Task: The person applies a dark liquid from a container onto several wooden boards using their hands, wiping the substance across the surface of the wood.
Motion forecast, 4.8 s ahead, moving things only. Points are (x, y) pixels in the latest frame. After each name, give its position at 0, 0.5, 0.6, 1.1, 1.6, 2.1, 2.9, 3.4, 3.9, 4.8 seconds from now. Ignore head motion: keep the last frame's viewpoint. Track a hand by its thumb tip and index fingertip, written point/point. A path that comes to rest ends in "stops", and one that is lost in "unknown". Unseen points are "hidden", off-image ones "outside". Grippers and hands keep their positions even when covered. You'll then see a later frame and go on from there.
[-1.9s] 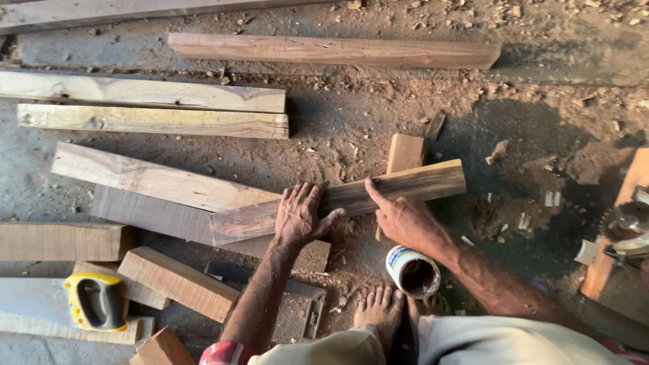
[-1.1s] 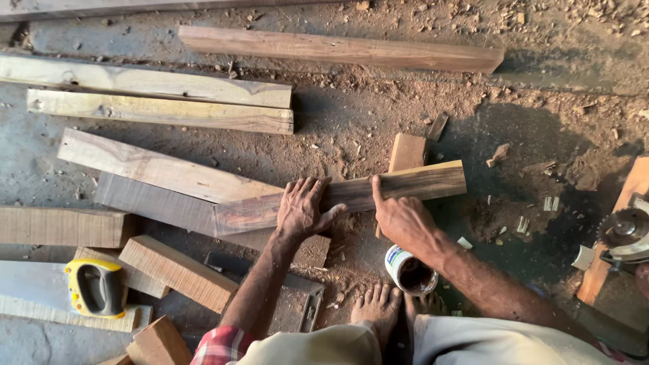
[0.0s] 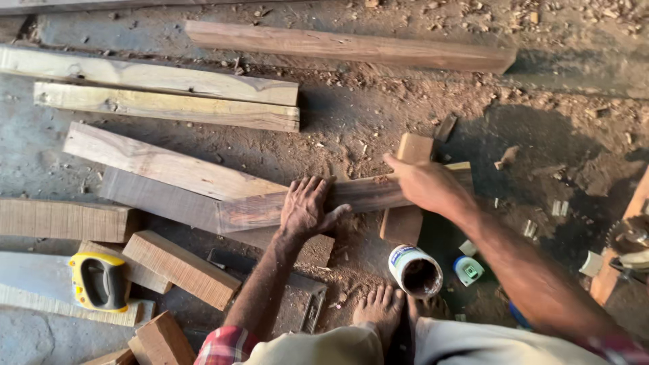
right hand: (411, 178)/(395, 159) (411, 195)/(390, 172) (407, 197)/(387, 173) (401, 206)/(388, 177) (376, 201)/(376, 180) (402, 211)/(387, 182) (400, 196)/(385, 180) (366, 209)/(370, 183) (393, 208)/(376, 181) (409, 189)/(388, 168)

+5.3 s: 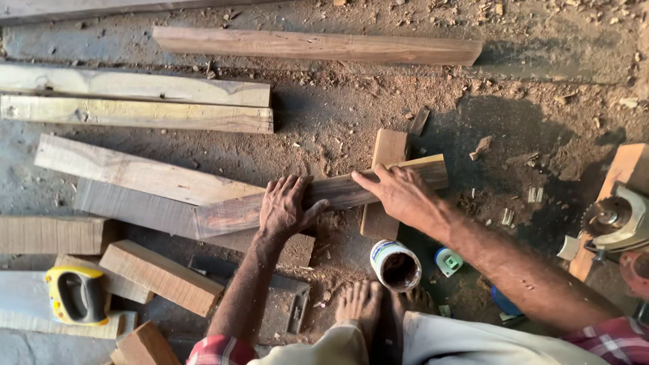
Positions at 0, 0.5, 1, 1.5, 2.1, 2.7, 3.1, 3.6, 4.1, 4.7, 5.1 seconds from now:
left hand: (327, 204)/(308, 174) (326, 203)/(306, 176) (324, 202)/(307, 174) (327, 203)/(307, 175) (330, 194)/(309, 176) (328, 199)/(308, 172) (328, 202)/(306, 168) (324, 209)/(307, 168) (315, 218)/(298, 178) (291, 236)/(271, 199) (293, 237)/(270, 199)
right hand: (389, 185)/(355, 171) (422, 172)/(399, 148) (395, 180)/(361, 171) (397, 186)/(364, 171) (391, 200)/(365, 181) (400, 177)/(373, 159) (385, 189)/(360, 167) (380, 238)/(363, 230) (493, 150)/(485, 136) (372, 181)/(370, 186) (403, 197)/(415, 177)

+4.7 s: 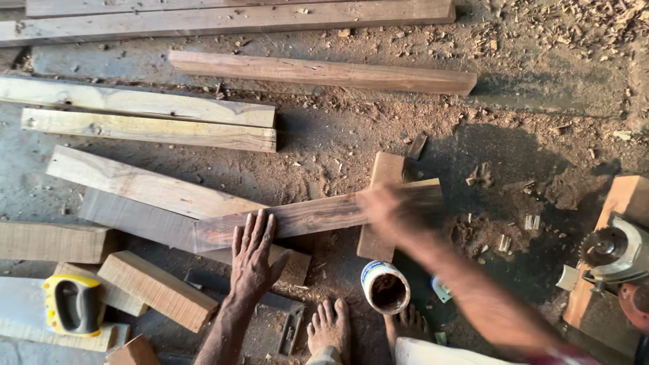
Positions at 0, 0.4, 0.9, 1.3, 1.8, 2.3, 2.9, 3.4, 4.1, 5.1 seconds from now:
dark-grained wooden board with a pale edge: (318, 214) (315, 216) (315, 215) (319, 215) (325, 214) (331, 216) stops
small flat dark scraper: (417, 146) (417, 146) (417, 146) (417, 146) (447, 158) (386, 183) hidden hidden hidden (464, 179)
left hand: (288, 255)/(270, 217) (289, 256)/(269, 217) (285, 257)/(268, 217) (286, 255)/(268, 213) (295, 244)/(279, 201) (307, 246)/(289, 204) (306, 246)/(289, 204) (307, 243)/(290, 202) (306, 244)/(290, 203) (375, 230)/(368, 187)
right hand: (370, 203)/(368, 208) (399, 221)/(412, 201) (374, 227)/(382, 195) (440, 153)/(426, 138) (446, 159)/(453, 151) (389, 192)/(391, 190) (391, 203)/(387, 212) (387, 189)/(383, 180) (386, 198)/(384, 198) (463, 178)/(471, 163)

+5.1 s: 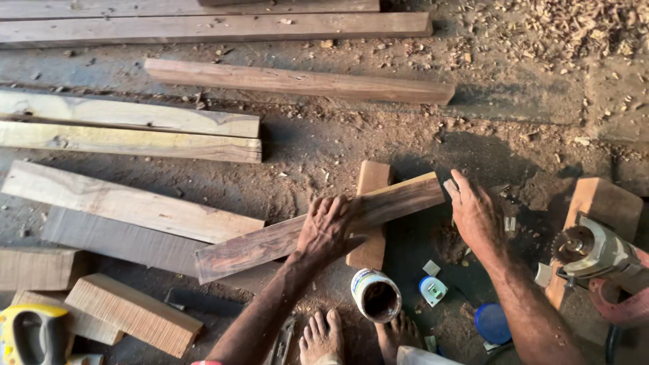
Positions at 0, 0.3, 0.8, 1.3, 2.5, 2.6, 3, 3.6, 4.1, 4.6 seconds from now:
small flat dark scraper: (450, 188) (442, 184) (455, 199) (461, 205) stops
left hand: (366, 241)/(357, 198) (360, 238)/(355, 192) (366, 239)/(363, 193) (286, 275)/(273, 233) (233, 287)/(187, 270) (241, 288)/(191, 271) (307, 258)/(284, 218) (328, 244)/(305, 199) stops
right hand: (450, 187)/(456, 172) (449, 193)/(451, 178) (466, 204)/(465, 190) (437, 160)/(437, 136) (367, 225)/(365, 216) (338, 237)/(332, 232) (458, 192)/(459, 172) (391, 205)/(375, 182) (383, 223)/(374, 194) (380, 221)/(358, 198)

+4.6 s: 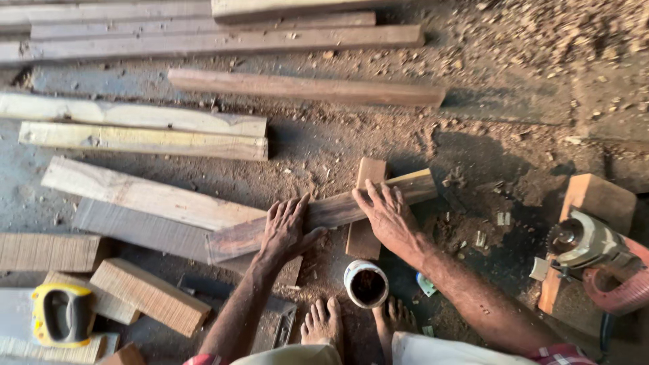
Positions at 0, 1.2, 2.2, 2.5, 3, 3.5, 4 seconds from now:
dark-grained wooden board with a pale edge: (323, 215) (318, 210) (307, 198) (304, 199) (305, 198) (303, 203) (303, 202)
left hand: (324, 230)/(304, 191) (315, 220)/(307, 203) (299, 249)/(277, 217) (255, 248)/(224, 223) (290, 222)/(269, 184) (303, 224)/(286, 186) (302, 224)/(286, 186)
right hand: (376, 211)/(355, 189) (426, 178)/(436, 163) (471, 256)/(468, 242) (450, 234)/(453, 223) (448, 232)/(454, 232) (403, 157)/(404, 156) (426, 179)/(419, 169)

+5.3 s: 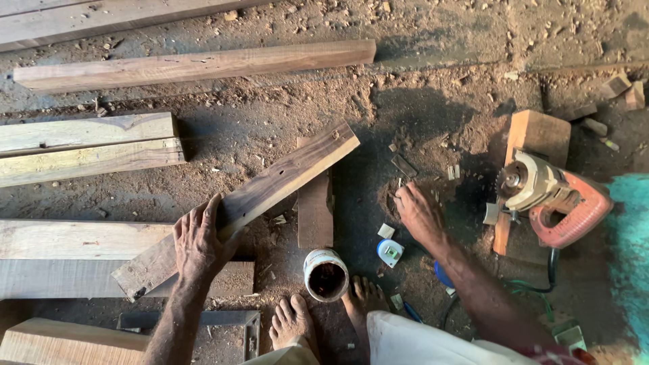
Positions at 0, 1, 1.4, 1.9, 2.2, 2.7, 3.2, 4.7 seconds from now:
right hand: (397, 199)/(400, 195) (347, 149)/(336, 133) (346, 142)/(336, 131) (351, 151)/(337, 131) (340, 154)/(333, 133) (342, 150)/(334, 135) (332, 161)/(321, 143) (297, 189)/(283, 174)

